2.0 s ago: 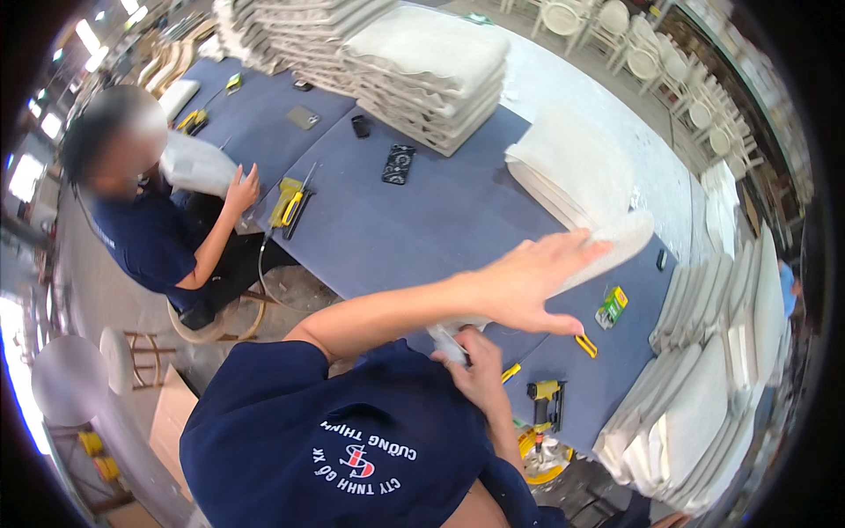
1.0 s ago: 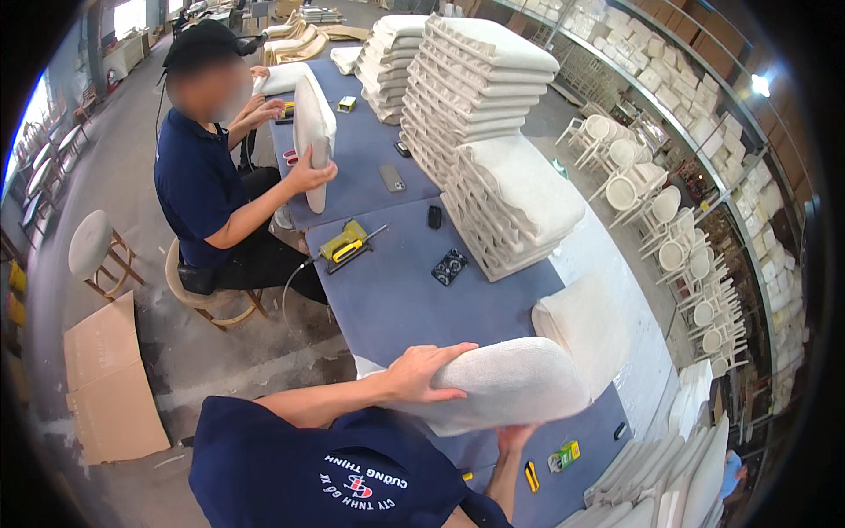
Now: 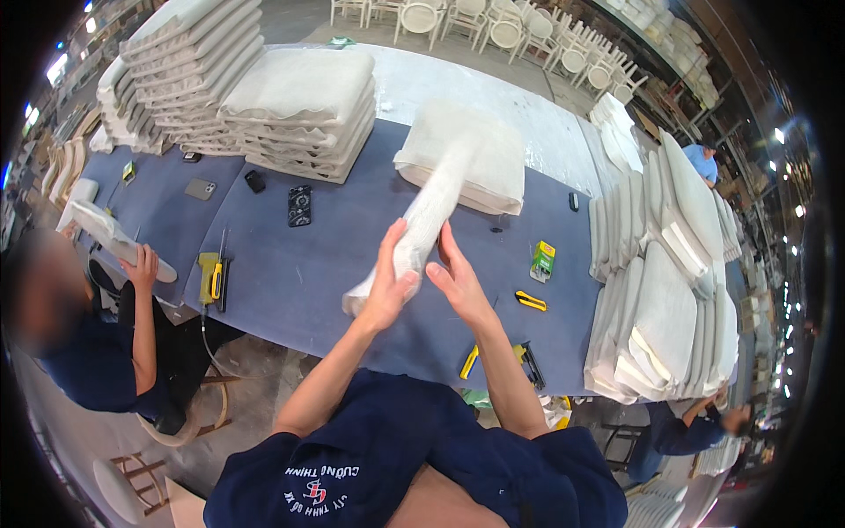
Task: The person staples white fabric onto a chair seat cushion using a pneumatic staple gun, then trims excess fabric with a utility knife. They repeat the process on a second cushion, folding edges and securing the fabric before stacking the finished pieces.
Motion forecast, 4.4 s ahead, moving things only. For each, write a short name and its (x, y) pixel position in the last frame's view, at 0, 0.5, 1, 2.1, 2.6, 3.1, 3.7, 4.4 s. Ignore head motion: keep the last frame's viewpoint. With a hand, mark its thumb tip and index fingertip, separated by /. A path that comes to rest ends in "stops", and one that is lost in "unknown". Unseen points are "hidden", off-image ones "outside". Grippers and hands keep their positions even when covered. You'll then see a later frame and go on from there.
white fabric-covered seat cushion: (422, 222) (420, 221) (430, 222) (422, 206) (389, 252) (382, 299) (455, 289) (430, 266)
left hand: (420, 280)/(402, 227) (422, 307)/(411, 248) (414, 295)/(422, 254) (437, 291)/(446, 257) (377, 160)/(369, 129) (323, 322)/(333, 266) (436, 323)/(442, 274) (480, 194)/(475, 196)
right hand: (429, 265)/(443, 225) (435, 319)/(444, 278) (465, 273)/(458, 270) (433, 290)/(446, 290) (393, 367)/(396, 361) (508, 262)/(485, 256) (529, 207)/(505, 204) (493, 180)/(489, 171)

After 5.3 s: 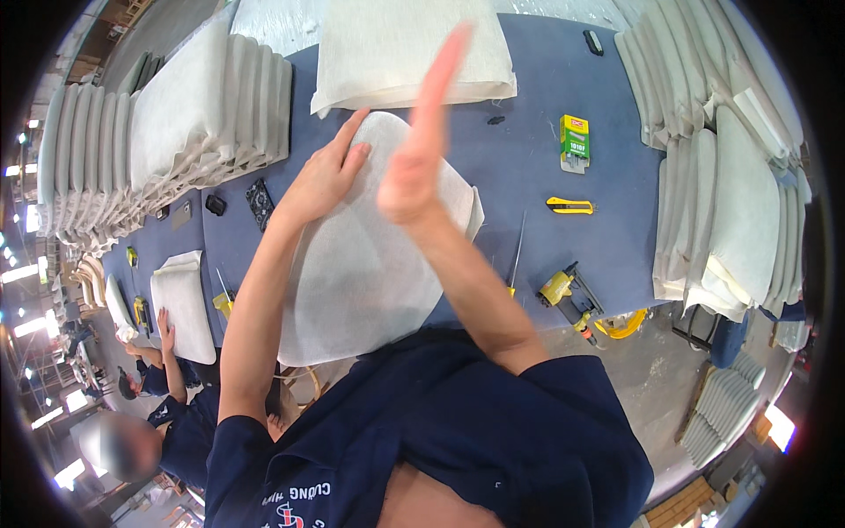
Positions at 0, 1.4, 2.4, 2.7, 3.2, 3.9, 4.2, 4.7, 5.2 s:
white fabric-covered seat cushion: (370, 251) (397, 283) (380, 281) (381, 290) (382, 252) (375, 248) (376, 253) (425, 322) (374, 293)
left hand: (368, 150)/(366, 112) (392, 192)/(418, 158) (367, 184)/(377, 156) (390, 224)/(362, 172) (324, 214)/(309, 172) (318, 205)/(303, 169) (331, 220)/(319, 180) (394, 300)/(424, 256) (345, 315)/(319, 266)
right hand: (393, 163)/(439, 71) (469, 246)/(489, 197) (397, 254)/(426, 190) (390, 248)/(416, 189) (317, 297)/(335, 202) (358, 291)/(359, 246) (422, 289)/(428, 253) (434, 339)/(460, 270) (351, 296)/(347, 254)

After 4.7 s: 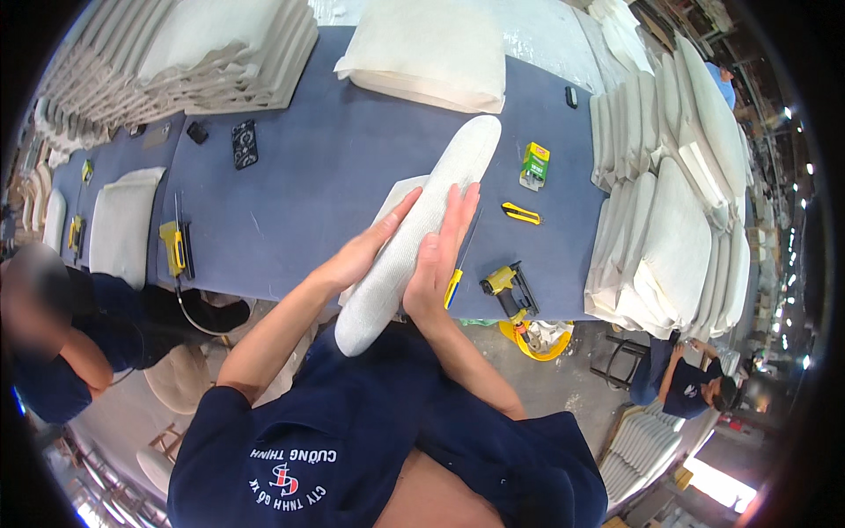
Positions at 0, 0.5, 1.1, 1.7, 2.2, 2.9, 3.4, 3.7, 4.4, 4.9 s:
white fabric-covered seat cushion: (412, 235) (368, 204) (353, 203) (378, 221) (364, 206) (353, 199) (369, 205) (404, 225) (420, 241) (422, 236)
left hand: (391, 207)/(414, 189) (332, 222)/(320, 173) (302, 210)/(289, 167) (317, 217)/(337, 203) (292, 242)/(301, 220) (269, 245)/(260, 220) (323, 287)/(302, 231) (368, 355)/(360, 268) (357, 303)/(374, 282) (381, 328)/(387, 268)
right hand: (428, 237)/(455, 189) (344, 204)/(355, 165) (347, 259)/(358, 225) (407, 268)/(427, 239) (321, 247)/(324, 206) (309, 300)/(314, 255) (382, 286)/(393, 261) (465, 239)/(459, 216) (461, 263)/(452, 248) (614, 186)/(603, 131)

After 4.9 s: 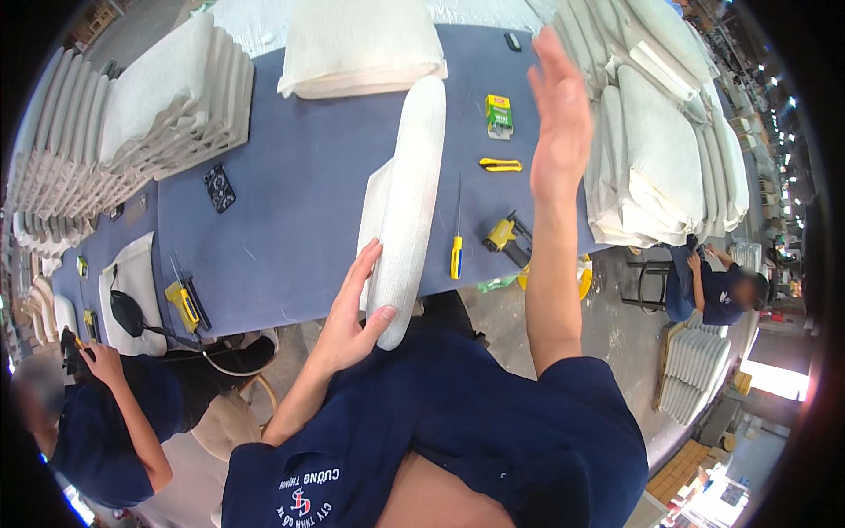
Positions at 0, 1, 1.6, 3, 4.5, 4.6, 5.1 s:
white fabric-covered seat cushion: (404, 211) (342, 232) stops
yellow pneumatic staple gun: (510, 240) (510, 240) (513, 243) (360, 148) (407, 176) (386, 186) (378, 190)
left hand: (389, 308)/(376, 249) (314, 285)/(290, 262) (251, 182)/(238, 178) (415, 183)/(405, 166) (420, 222)/(404, 197) (420, 224)/(405, 203) (416, 232)/(410, 210)
right hand: (556, 88)/(529, 46) (427, 255)/(434, 259) (510, 261)/(523, 232) (369, 159)/(377, 153) (407, 188)/(413, 186) (387, 195)/(393, 192) (381, 201)/(391, 195)

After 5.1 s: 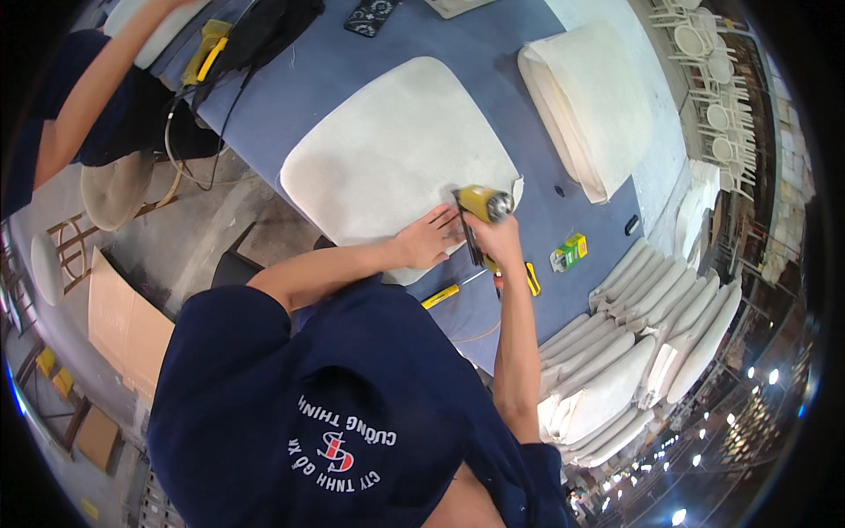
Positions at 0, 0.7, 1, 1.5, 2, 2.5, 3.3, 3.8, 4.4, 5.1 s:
white fabric-covered seat cushion: (399, 165) (399, 165) (399, 165) (399, 165) (403, 157) (498, 259) (485, 252) (488, 236) (454, 178) (389, 173)
yellow pneumatic staple gun: (483, 220) (455, 260) (444, 254) (486, 290) (489, 316) stops
left hand: (445, 255)/(462, 236) (394, 222)/(399, 189) (406, 287)/(421, 258) (374, 264)/(390, 250) (344, 97)/(333, 104) (486, 281)/(497, 279) (613, 246)/(612, 246) (596, 174)/(585, 175) (425, 64)/(428, 74) (302, 162)/(290, 152)
right hand: (467, 219)/(473, 220) (442, 257)/(445, 260) (431, 252)/(434, 250) (472, 280)/(476, 283) (456, 267)/(465, 257) (579, 316)/(585, 280) (536, 384)/(552, 356) (428, 364)/(473, 349) (520, 316)/(504, 303) (415, 264)/(429, 264)

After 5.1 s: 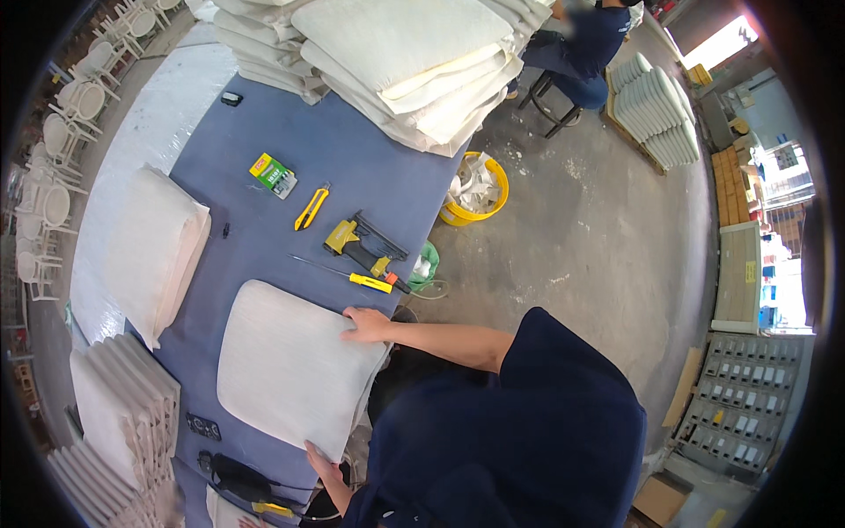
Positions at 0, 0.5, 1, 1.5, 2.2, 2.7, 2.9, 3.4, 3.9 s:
white fabric-covered seat cushion: (297, 363) (305, 369) (310, 365) (310, 365) (310, 365) (310, 365) (310, 365) (320, 364) (324, 374)
left hand: (305, 442)/(310, 441) (329, 470)/(348, 457) (385, 428)/(366, 429) (371, 423)/(357, 428) (355, 398)/(346, 400) (376, 412)/(374, 412) (374, 428)/(374, 421) (321, 463)/(329, 457) (349, 442)/(336, 437)
right hand: (341, 340)/(345, 313) (376, 333)/(393, 340) (411, 351)/(406, 319) (416, 333)/(412, 324) (444, 355)/(444, 357) (435, 330)/(430, 331) (426, 312)/(425, 313) (365, 321)/(364, 326) (379, 350)/(367, 345)

